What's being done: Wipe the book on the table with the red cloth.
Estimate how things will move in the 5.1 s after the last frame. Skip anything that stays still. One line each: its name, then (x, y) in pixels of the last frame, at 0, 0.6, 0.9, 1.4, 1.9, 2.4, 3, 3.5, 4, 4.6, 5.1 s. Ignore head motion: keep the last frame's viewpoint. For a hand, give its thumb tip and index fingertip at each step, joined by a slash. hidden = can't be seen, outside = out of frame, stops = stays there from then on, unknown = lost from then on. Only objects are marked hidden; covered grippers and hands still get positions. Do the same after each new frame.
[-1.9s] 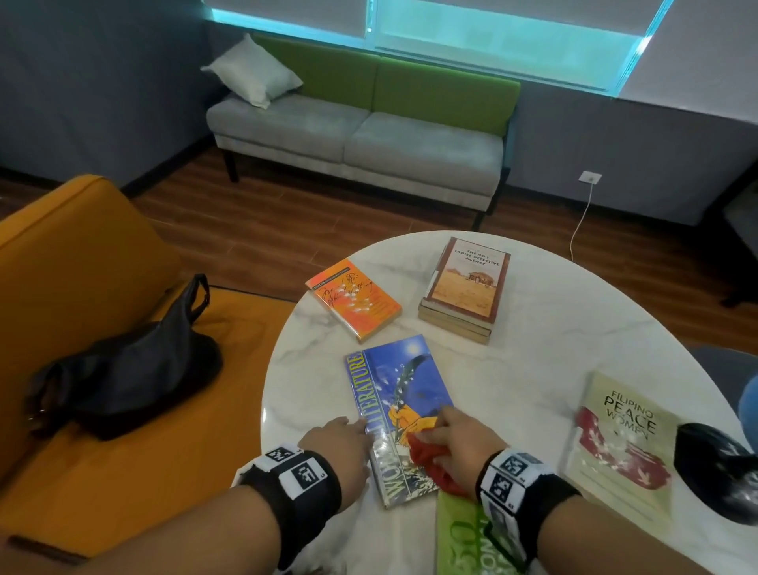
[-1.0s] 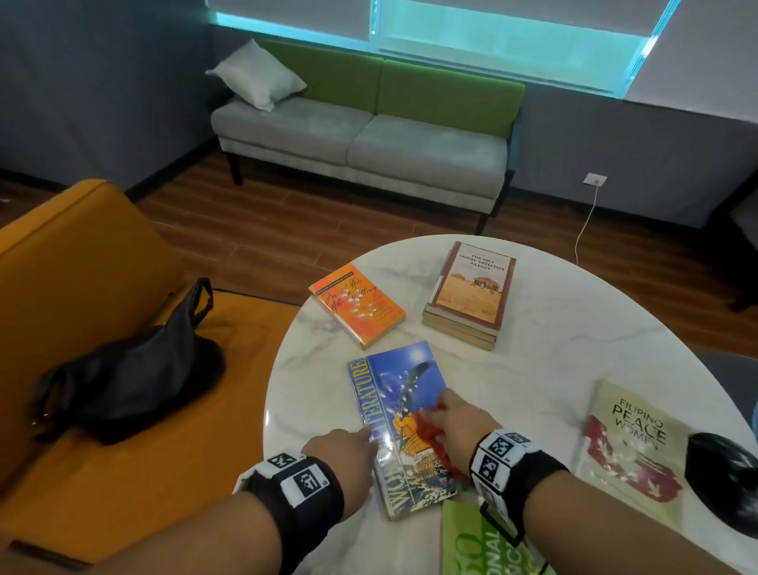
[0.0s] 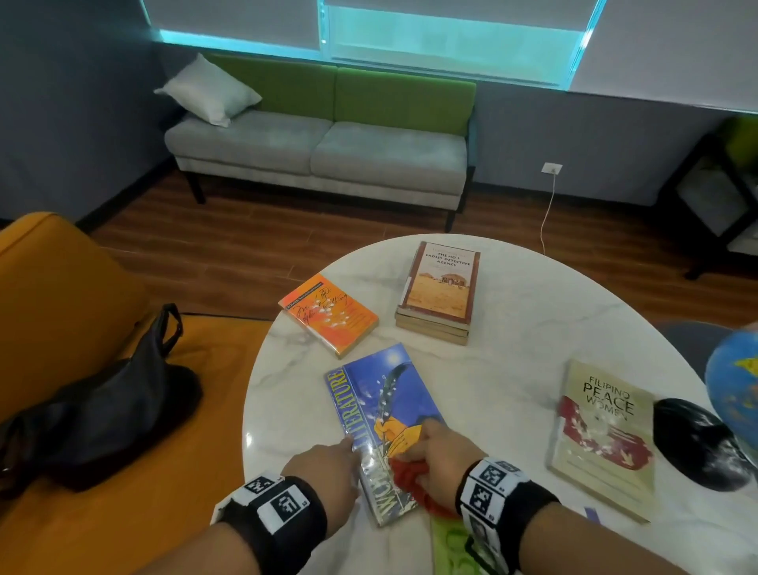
red cloth: (412, 480) (387, 492) (379, 493) (387, 462) (401, 487) (445, 461) (458, 371) (399, 441) (389, 420) (371, 432) (364, 426)
left hand: (352, 482)/(358, 457) (349, 474)/(367, 453) (347, 473)/(365, 455) (346, 467)/(360, 440) (331, 482)/(359, 441) (334, 485)/(365, 439) (332, 483)/(363, 445) (338, 479)/(365, 439) (336, 477)/(362, 445) (316, 422)/(338, 377) (312, 410)/(342, 377)
right hand: (412, 472)/(390, 463) (392, 489)/(373, 480) (387, 493)/(367, 488) (393, 460)/(376, 454) (397, 491)/(382, 483) (436, 460)/(428, 451) (468, 342)/(471, 307) (413, 504)/(395, 466) (387, 443)/(378, 400) (371, 443)/(360, 412) (362, 445)/(351, 414)

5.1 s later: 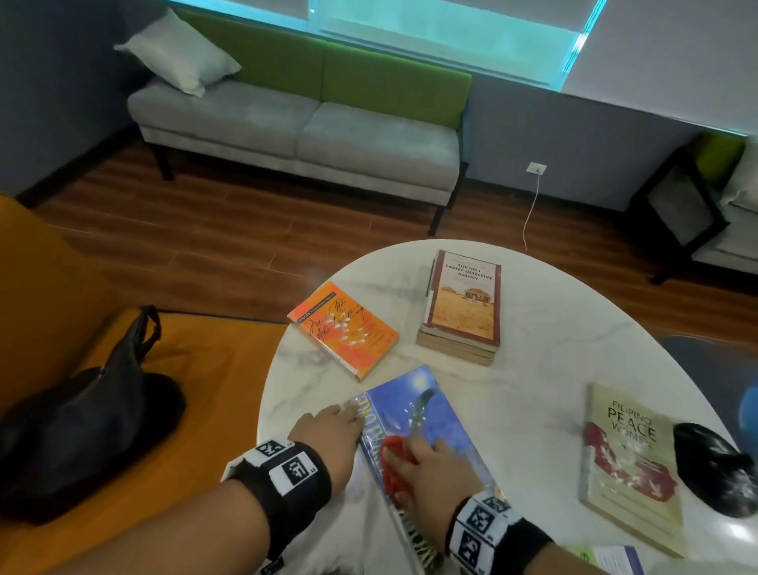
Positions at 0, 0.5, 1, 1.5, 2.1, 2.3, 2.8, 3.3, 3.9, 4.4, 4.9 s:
red cloth: (396, 462) (380, 460) (404, 437) (425, 454) (421, 428) (428, 421) (407, 429) (413, 439) (407, 435) (396, 414) (392, 393)
left hand: (339, 447)/(367, 405) (345, 446)/(368, 406) (343, 453)/(368, 402) (339, 455)/(368, 404) (340, 458)/(367, 405) (346, 456)/(367, 404) (362, 452)/(368, 403) (357, 454)/(368, 405) (355, 456)/(368, 406) (353, 454)/(367, 406) (336, 460)/(358, 394)
right hand: (396, 486)/(379, 447) (382, 471)/(368, 435) (405, 454)/(391, 417) (424, 469)/(410, 435) (416, 444)/(410, 404) (424, 428)/(418, 397) (405, 448)/(393, 404) (414, 449)/(398, 419) (408, 452)/(395, 408) (397, 424)/(384, 389) (391, 410)/(380, 374)

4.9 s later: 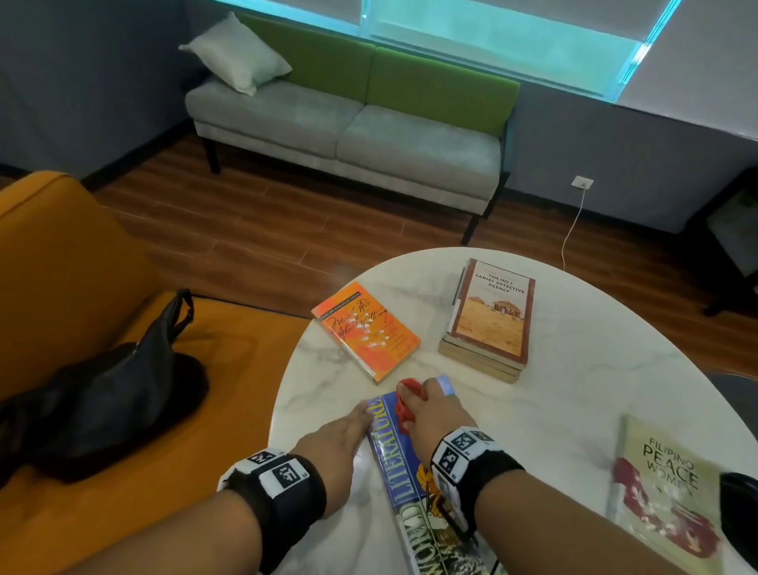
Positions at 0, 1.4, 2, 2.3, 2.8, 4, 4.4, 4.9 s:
red cloth: (409, 401) outside (464, 484) (417, 517) (438, 476) (496, 528) (494, 533) (490, 537)
blue World Literature book: (431, 471) (433, 471) (428, 472) (436, 475) (430, 476) (438, 471) (442, 466) (445, 458)
left hand: (345, 462)/(373, 397) (401, 491)/(382, 414) (395, 486)/(381, 418) (393, 485)/(382, 417) (385, 474)/(383, 417) (393, 461)/(394, 462) (408, 461)/(405, 457) (403, 466)/(414, 436)
right hand: (405, 417)/(398, 380) outside (469, 502)/(442, 462) (428, 533)/(393, 489) (446, 500)/(422, 453) (484, 503)/(487, 502) (488, 501)/(487, 509) (482, 505)/(485, 514)

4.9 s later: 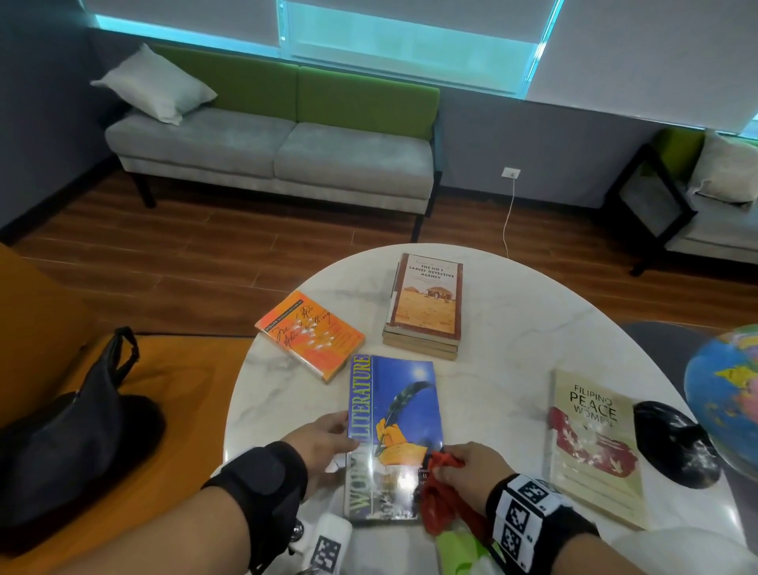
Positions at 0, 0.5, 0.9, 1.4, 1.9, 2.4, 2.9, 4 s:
red cloth: (442, 498) (410, 445) (381, 425) (430, 414) (446, 505) (454, 416) (454, 346) (592, 533)
blue World Literature book: (394, 436) (389, 430) (385, 451) (382, 450) (401, 371) (419, 331) (435, 285) (435, 290)
left hand: (355, 451)/(364, 423) (360, 450)/(349, 402) (349, 460)/(343, 411) (343, 468)/(346, 416) (352, 402)/(351, 348) (375, 388)/(363, 338) (335, 473)/(358, 405) (432, 508)/(428, 482)
right hand: (433, 472)/(435, 478) (400, 464)/(395, 428) (389, 450)/(366, 421) (433, 407)/(425, 402) (423, 464)/(415, 442) (459, 379)/(454, 383) (471, 316)/(469, 319) (578, 477)/(575, 482)

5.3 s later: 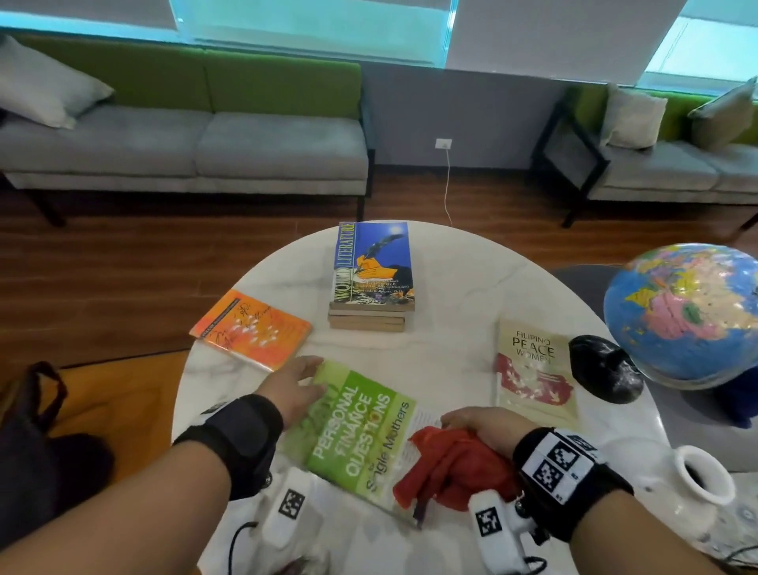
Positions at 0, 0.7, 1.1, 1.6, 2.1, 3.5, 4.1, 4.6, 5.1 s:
red cloth: (455, 468) (427, 430) (410, 447) (429, 445) (405, 488) (393, 485) (401, 458) (389, 462) (400, 446)
left hand: (322, 391)/(319, 363) (314, 450)/(311, 382) stops
right hand: (450, 429)/(448, 435) (418, 429)/(415, 418) (406, 458)/(397, 446) (418, 437)/(413, 425) (396, 487)/(392, 471) (383, 479)/(387, 465) (394, 444)/(395, 421) (380, 477)/(378, 453) (389, 477)/(375, 447)

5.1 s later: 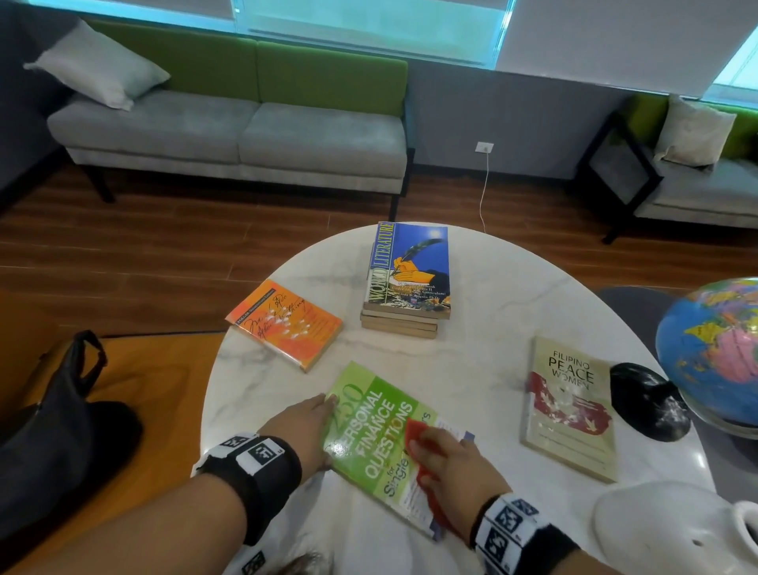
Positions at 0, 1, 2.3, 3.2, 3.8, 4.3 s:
red cloth: (424, 456) (423, 478) (421, 495) (426, 457) (415, 449) (402, 474)
right hand: (410, 487)/(398, 454) (411, 454)/(398, 437) (406, 477)/(391, 456) (414, 429)/(404, 394) (399, 427)/(393, 408) (390, 466)/(373, 441)

